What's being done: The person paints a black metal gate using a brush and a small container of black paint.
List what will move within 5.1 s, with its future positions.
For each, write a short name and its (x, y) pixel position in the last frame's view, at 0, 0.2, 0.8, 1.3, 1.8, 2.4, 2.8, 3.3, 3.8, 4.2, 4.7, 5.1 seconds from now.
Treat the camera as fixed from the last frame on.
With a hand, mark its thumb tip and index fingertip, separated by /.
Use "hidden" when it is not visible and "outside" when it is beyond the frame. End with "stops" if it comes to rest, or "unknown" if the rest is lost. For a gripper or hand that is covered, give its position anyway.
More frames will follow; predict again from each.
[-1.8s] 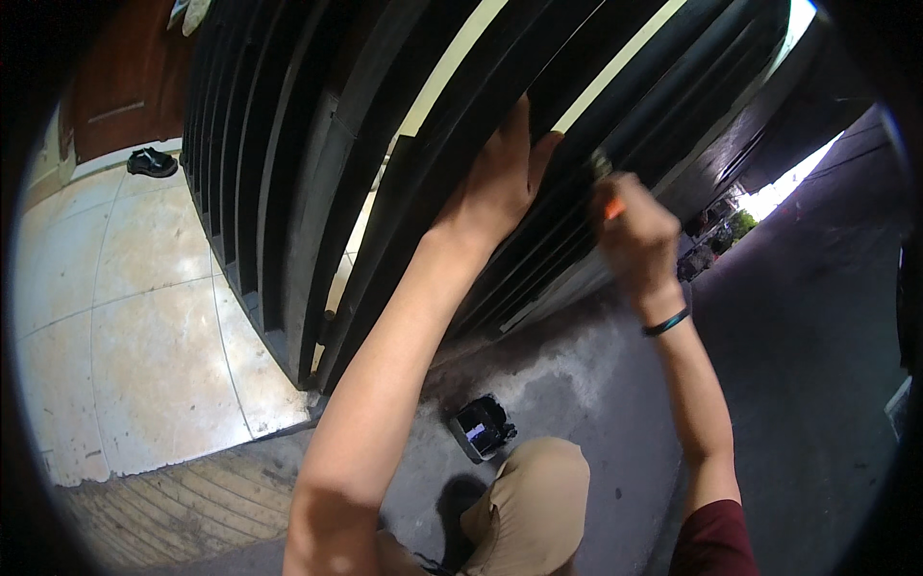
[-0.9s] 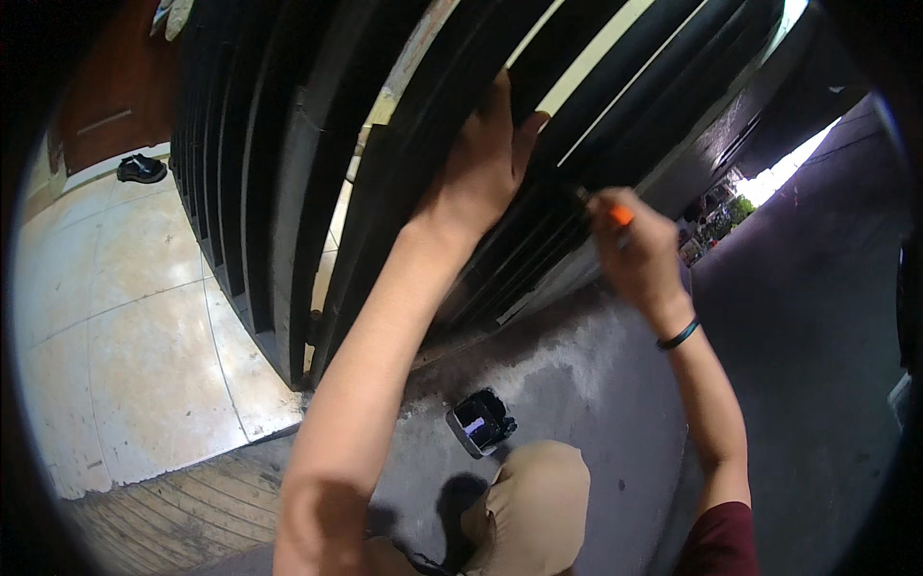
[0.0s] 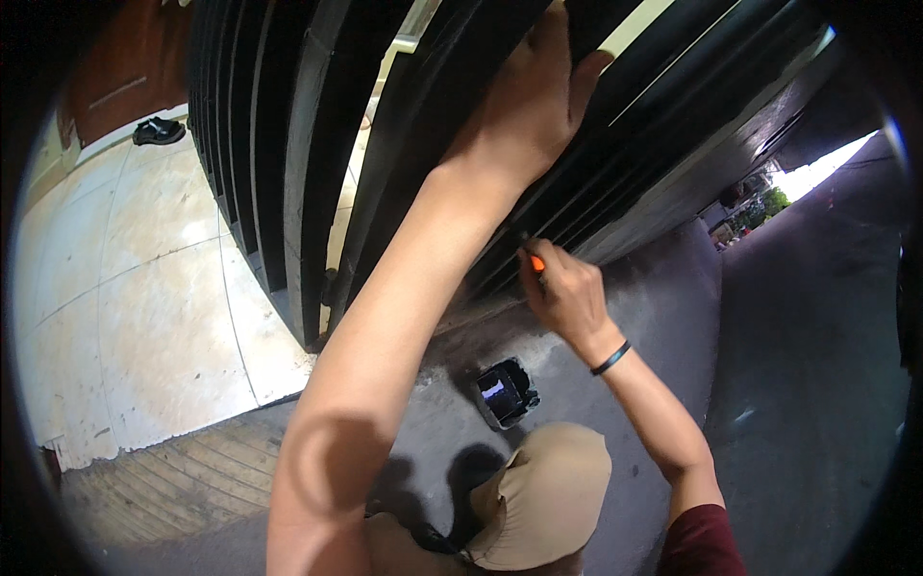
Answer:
paintbrush with orange-tipped handle: (528, 248) (577, 228) (578, 217) (498, 308) (488, 295) (495, 277) (503, 277) (510, 281) (496, 285) (451, 325) (455, 334) (450, 326)
right hand: (539, 245)/(544, 234) (554, 246)/(558, 235) (558, 227)/(567, 216) (510, 316)/(498, 301) (491, 304)/(488, 293) (501, 295)/(492, 279) (496, 300)/(491, 288) (500, 304)/(498, 287) (482, 303)/(489, 288) (453, 339)/(455, 320) (456, 354)/(451, 341) (455, 342)/(455, 324)

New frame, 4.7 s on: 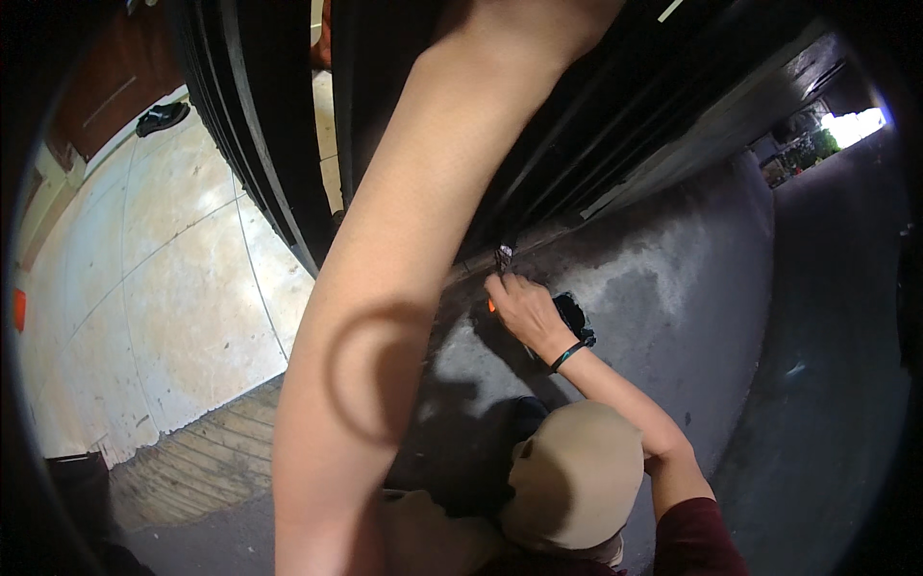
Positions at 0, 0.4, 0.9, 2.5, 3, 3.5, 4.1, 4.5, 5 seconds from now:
paintbrush with orange-tipped handle: (500, 271) (494, 262) (505, 248) (561, 252) (555, 259) (529, 263) (580, 236) (569, 257) (619, 158)
right hand: (502, 292)/(496, 279) (501, 280)/(500, 260) (506, 273)/(508, 256) (551, 283)/(565, 264) (552, 277)/(557, 255) (536, 288)/(533, 269) (574, 272)/(583, 238) (565, 277)/(568, 250) (606, 175)/(611, 158)

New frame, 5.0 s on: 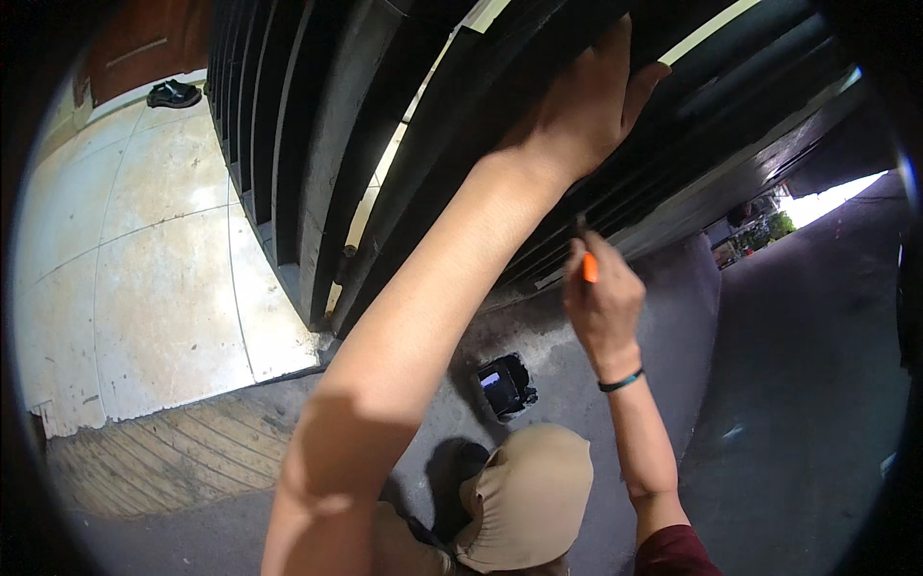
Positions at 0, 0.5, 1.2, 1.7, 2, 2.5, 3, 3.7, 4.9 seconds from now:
paintbrush with orange-tipped handle: (584, 240) (715, 154) (649, 165) (647, 205) (783, 104) (785, 58) (716, 106) (767, 56) (647, 264)
left hand: (655, 69)/(614, 4) (650, 78)/(619, 20) (642, 78)/(614, 15) (639, 75)/(615, 12) (633, 77)/(601, 16) (626, 79)/(597, 18) (620, 78)/(593, 19) (612, 75)/(585, 15) (563, 49)/(532, 11)
right hand: (571, 253)/(577, 240) (690, 181)/(695, 165) (650, 163)/(655, 155) (648, 207)/(652, 195) (775, 106)/(775, 107) (768, 67)/(773, 76) (726, 117)/(726, 109) (757, 57)/(764, 70) (650, 265)/(655, 250)

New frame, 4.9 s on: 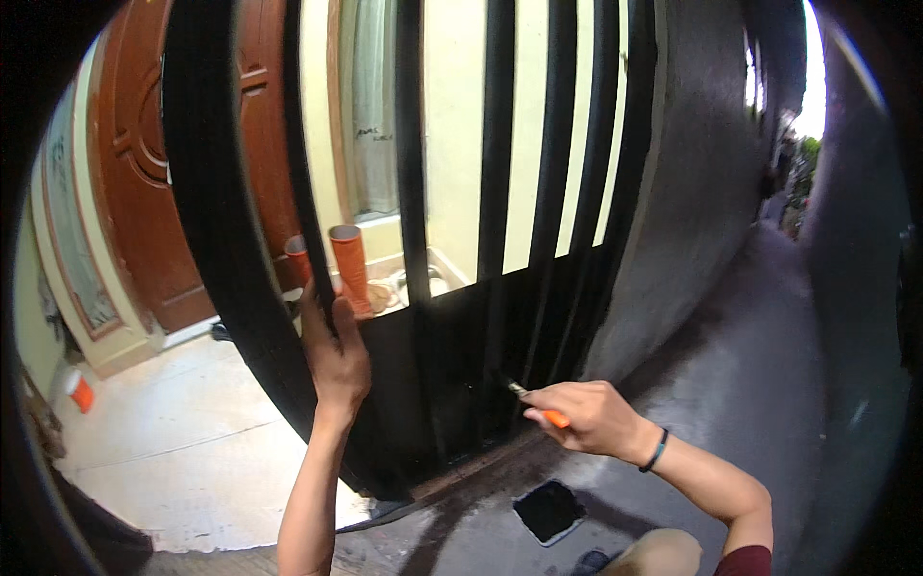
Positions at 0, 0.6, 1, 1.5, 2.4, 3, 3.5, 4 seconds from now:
paintbrush with orange-tipped handle: (529, 399) (562, 273) (565, 301) (564, 325) (541, 244) (547, 343) (535, 397) (542, 415)
left hand: (336, 300)/(324, 272) (260, 324)/(276, 308) (222, 347)/(207, 331) (229, 341)/(202, 326) (235, 334)/(206, 324) (225, 334)/(184, 330) (198, 311)/(223, 296) (240, 288)/(255, 272)
right hand: (537, 396)/(531, 383) (566, 262)/(548, 265) (567, 292)/(546, 289) (567, 320)/(548, 318) (562, 263)/(543, 255) (551, 341)/(537, 335) (543, 391)/(529, 388) (543, 426)/(539, 414)

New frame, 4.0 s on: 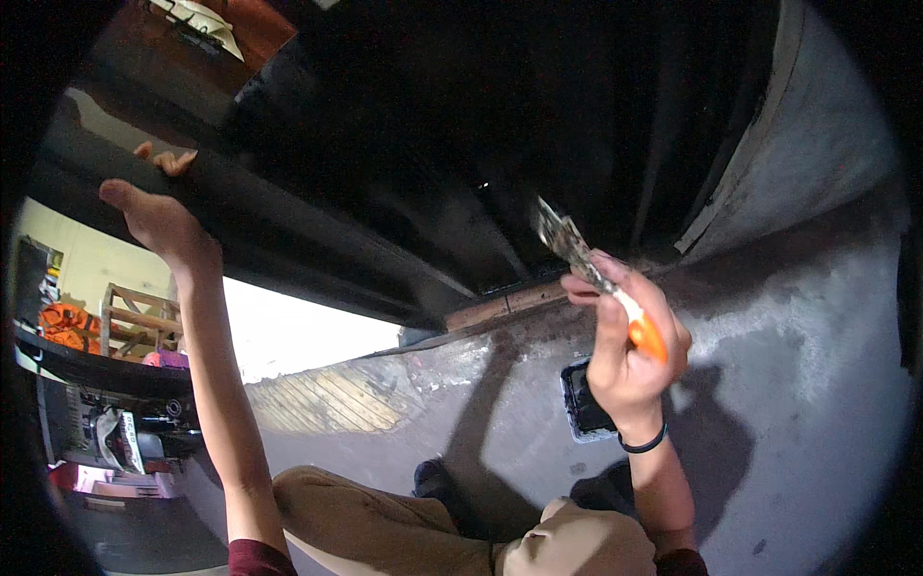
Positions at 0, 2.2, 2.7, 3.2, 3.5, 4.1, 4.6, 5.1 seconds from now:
paintbrush with orange-tipped handle: (591, 274) (633, 432) (649, 427) (563, 357) (506, 321) (509, 310) (432, 245) (436, 252)
right hand: (584, 300)/(589, 269) (631, 448)/(636, 439) (673, 433)/(664, 428) (579, 390)/(581, 364) (509, 336)/(500, 313) (516, 341)/(506, 321) (443, 320)/(429, 283) (434, 281)/(440, 253)

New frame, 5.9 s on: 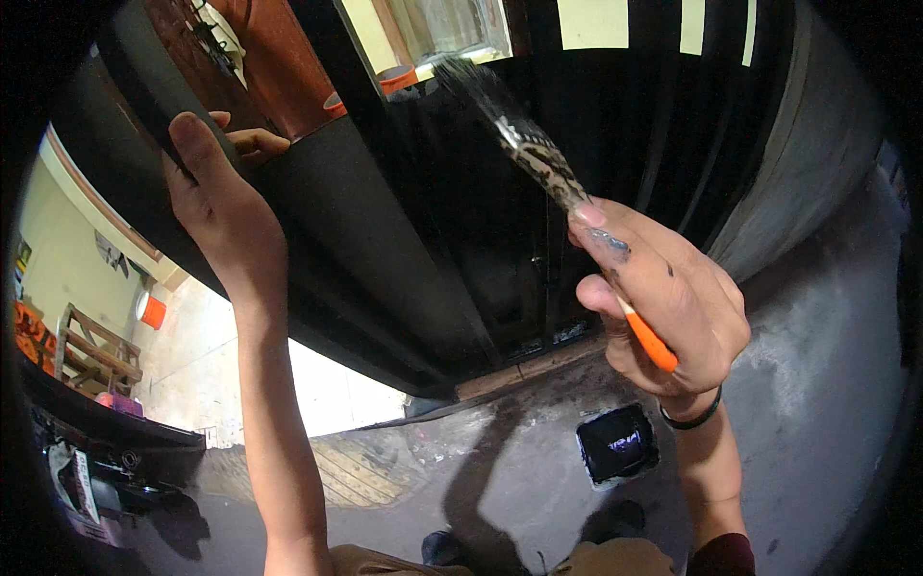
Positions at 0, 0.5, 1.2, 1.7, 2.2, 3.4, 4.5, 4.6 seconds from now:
paintbrush with orange-tipped handle: (567, 194) (531, 253) (543, 208) (500, 184) (565, 152) (508, 188) (539, 215) (540, 171)
left hand: (180, 125)/(230, 118) (189, 120)/(235, 114) (196, 121)/(239, 119) (206, 122)/(248, 120) (207, 124)/(241, 121) (216, 124)/(217, 128) (204, 122)/(232, 121) (204, 121)/(246, 125)
right hand: (563, 299)/(571, 255) (530, 298)/(534, 261) (548, 225)/(544, 203) (487, 242)/(499, 185) (572, 167)/(575, 127) (487, 251)/(514, 178) (549, 277)/(541, 228) (562, 241)/(554, 184)

